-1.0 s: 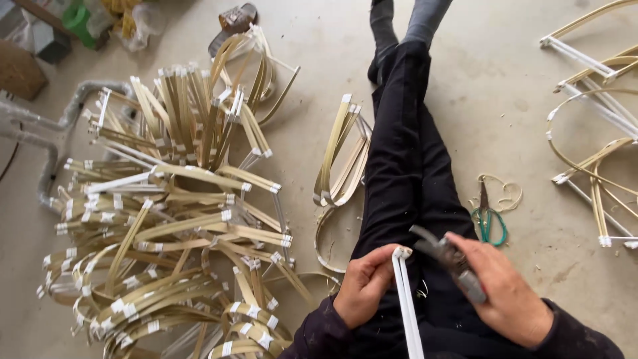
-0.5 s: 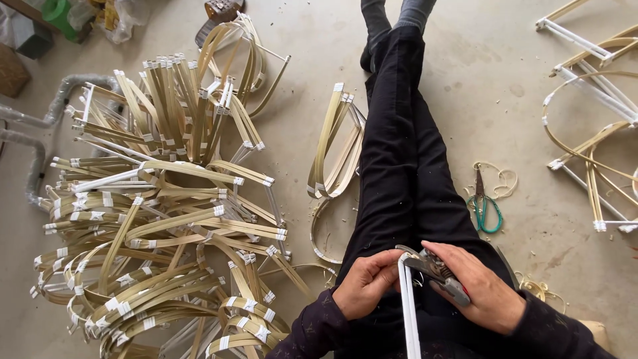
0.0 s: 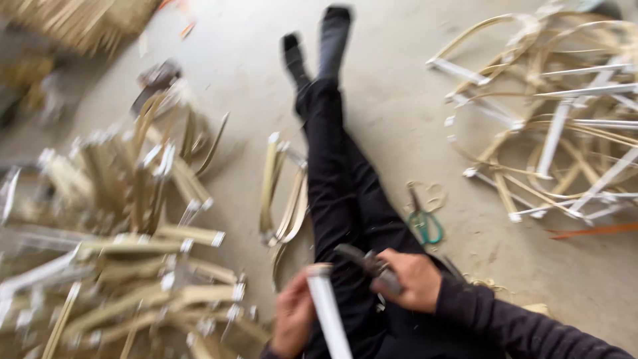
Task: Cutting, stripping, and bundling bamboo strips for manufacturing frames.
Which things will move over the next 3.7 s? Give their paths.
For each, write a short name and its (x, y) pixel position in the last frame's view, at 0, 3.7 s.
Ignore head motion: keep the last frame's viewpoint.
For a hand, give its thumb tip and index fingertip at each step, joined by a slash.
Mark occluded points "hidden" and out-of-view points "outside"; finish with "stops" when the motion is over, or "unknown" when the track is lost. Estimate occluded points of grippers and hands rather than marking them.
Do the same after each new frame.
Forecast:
red-handled pruning shears: (374, 267) (391, 310)

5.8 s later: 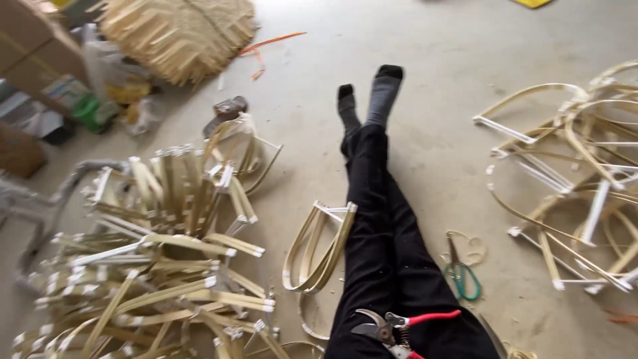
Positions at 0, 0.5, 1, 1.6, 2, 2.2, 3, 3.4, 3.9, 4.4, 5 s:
red-handled pruning shears: (397, 332) (397, 332) (402, 326) (458, 271) (450, 285) (460, 282) (420, 332) (417, 337) (413, 329) (418, 281) (429, 291)
U-shaped bamboo frame with white crossbar: (324, 249) (324, 249) (316, 240) (284, 275) (384, 335) (383, 342) outside outside outside (362, 318) (402, 343)

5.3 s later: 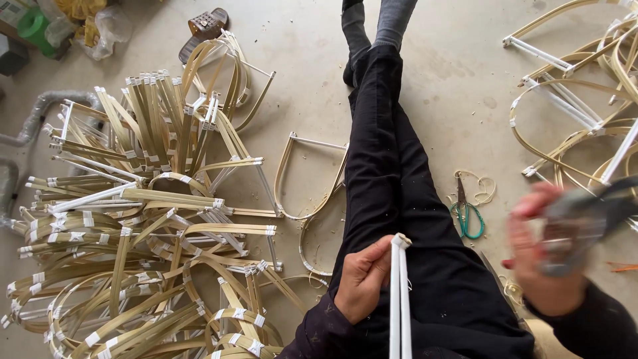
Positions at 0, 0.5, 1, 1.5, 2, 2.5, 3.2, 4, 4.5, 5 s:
red-handled pruning shears: (573, 227) (441, 265) (430, 274) (422, 271) (420, 267) (431, 285) (418, 249) (421, 265) stops
U-shaped bamboo frame with white crossbar: (400, 297) (411, 308) (392, 312) (393, 314) (384, 310) (356, 319) (341, 300) (365, 206) (373, 193) (379, 183)
left hand: (394, 254)/(406, 239) (401, 267)/(414, 261) (393, 277)/(405, 259) (391, 277)/(404, 264) (388, 275)/(401, 264) (395, 293)/(412, 283) (347, 255)/(359, 245) (364, 257)/(345, 222) unknown
right hand: (504, 228)/(525, 193) (456, 263)/(446, 226) (439, 290)/(421, 246) (427, 278)/(422, 260) (428, 278)/(424, 262) (441, 300)/(420, 260) (414, 271)/(416, 248) (367, 249)/(364, 241) (400, 280)/(399, 267) (436, 235)/(416, 233)

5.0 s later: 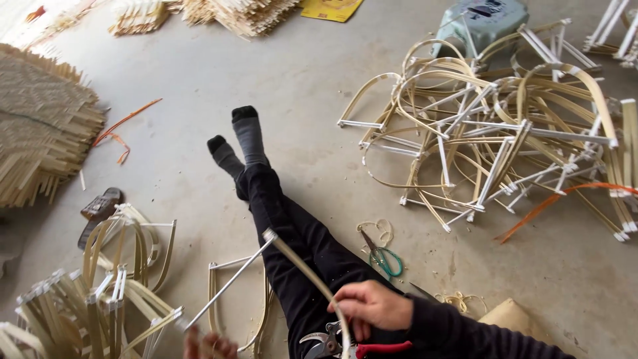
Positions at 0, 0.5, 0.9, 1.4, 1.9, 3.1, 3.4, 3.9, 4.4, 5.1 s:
U-shaped bamboo frame with white crossbar: (279, 284) (438, 169) hidden hidden hidden hidden hidden hidden hidden hidden
U-shaped bamboo frame with white crossbar: (237, 299) (237, 299) (217, 301) (286, 307) (290, 344) hidden hidden hidden hidden hidden
U-shaped bamboo frame with white crossbar: (256, 358) (256, 358) (256, 358) (256, 358) (256, 358) (272, 308) (257, 304) (289, 323) (310, 313) outside
left hand: (207, 353)/(202, 336) (270, 317)/(259, 309) (243, 321)/(240, 315) outside outside/(236, 351) (271, 325)/(261, 318) (226, 318)/(225, 306) (246, 313)/(245, 294) (263, 310)/(262, 288) (250, 316)/(243, 294)
right hand: (341, 306)/(332, 312) (445, 195)/(442, 185) (368, 270)/(357, 261) (320, 279)/(309, 268) (336, 308)/(325, 291) (446, 207)/(436, 207) (383, 253)/(372, 247) (346, 354)/(322, 319) outside outside

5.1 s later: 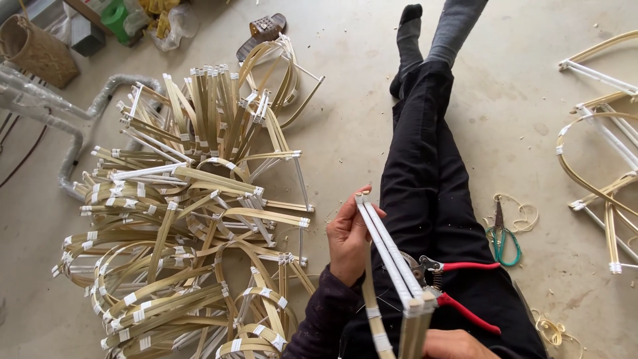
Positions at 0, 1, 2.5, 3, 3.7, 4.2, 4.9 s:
red-handled pruning shears: (435, 279) (446, 291) (466, 244) (444, 251) (431, 249) stops
U-shaped bamboo frame with white crossbar: (391, 279) (415, 318) (448, 272) (414, 290) (353, 274) (398, 296) (381, 288)
wooden-handled knife: (523, 304) (523, 304) (523, 304) (523, 304) (528, 332) (531, 345) (558, 350)
left hand: (366, 210)/(369, 187) (405, 289)/(418, 283) (385, 326)/(399, 287) (390, 231)/(394, 216) (368, 220)/(372, 210) (392, 251)/(393, 237) (402, 240)/(402, 230)
right hand: outside/(416, 354) (469, 312)/(443, 264) (433, 256)/(429, 240) (426, 278)/(427, 245) outside outside/(546, 353) (551, 334)/(541, 323)

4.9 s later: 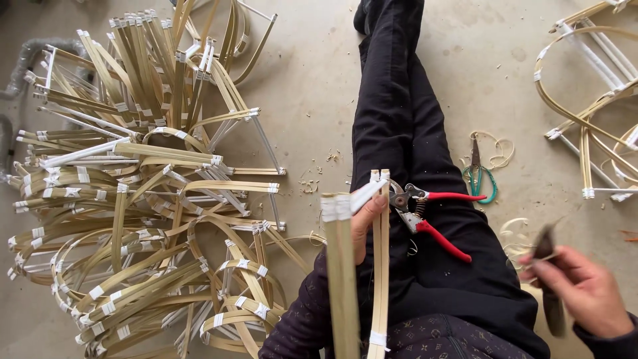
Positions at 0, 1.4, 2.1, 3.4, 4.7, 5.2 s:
U-shaped bamboo frame with white crossbar: (359, 259) (423, 258) (411, 266) (392, 203) (392, 245) (443, 263)
wooden-handled knife: (548, 279) (446, 312) (481, 285) (471, 275) (462, 289) (487, 275)
left hand: (382, 199)/(382, 188) (383, 276)/(398, 267) (359, 293)/(375, 277) (328, 272)/(313, 254) (369, 228)/(356, 217) (353, 255)/(370, 247)
right hand: (541, 265)/(531, 256) (420, 268)/(407, 230) (447, 243)/(429, 219) (451, 234)/(418, 209) (419, 233)/(405, 228) (448, 224)/(426, 204)

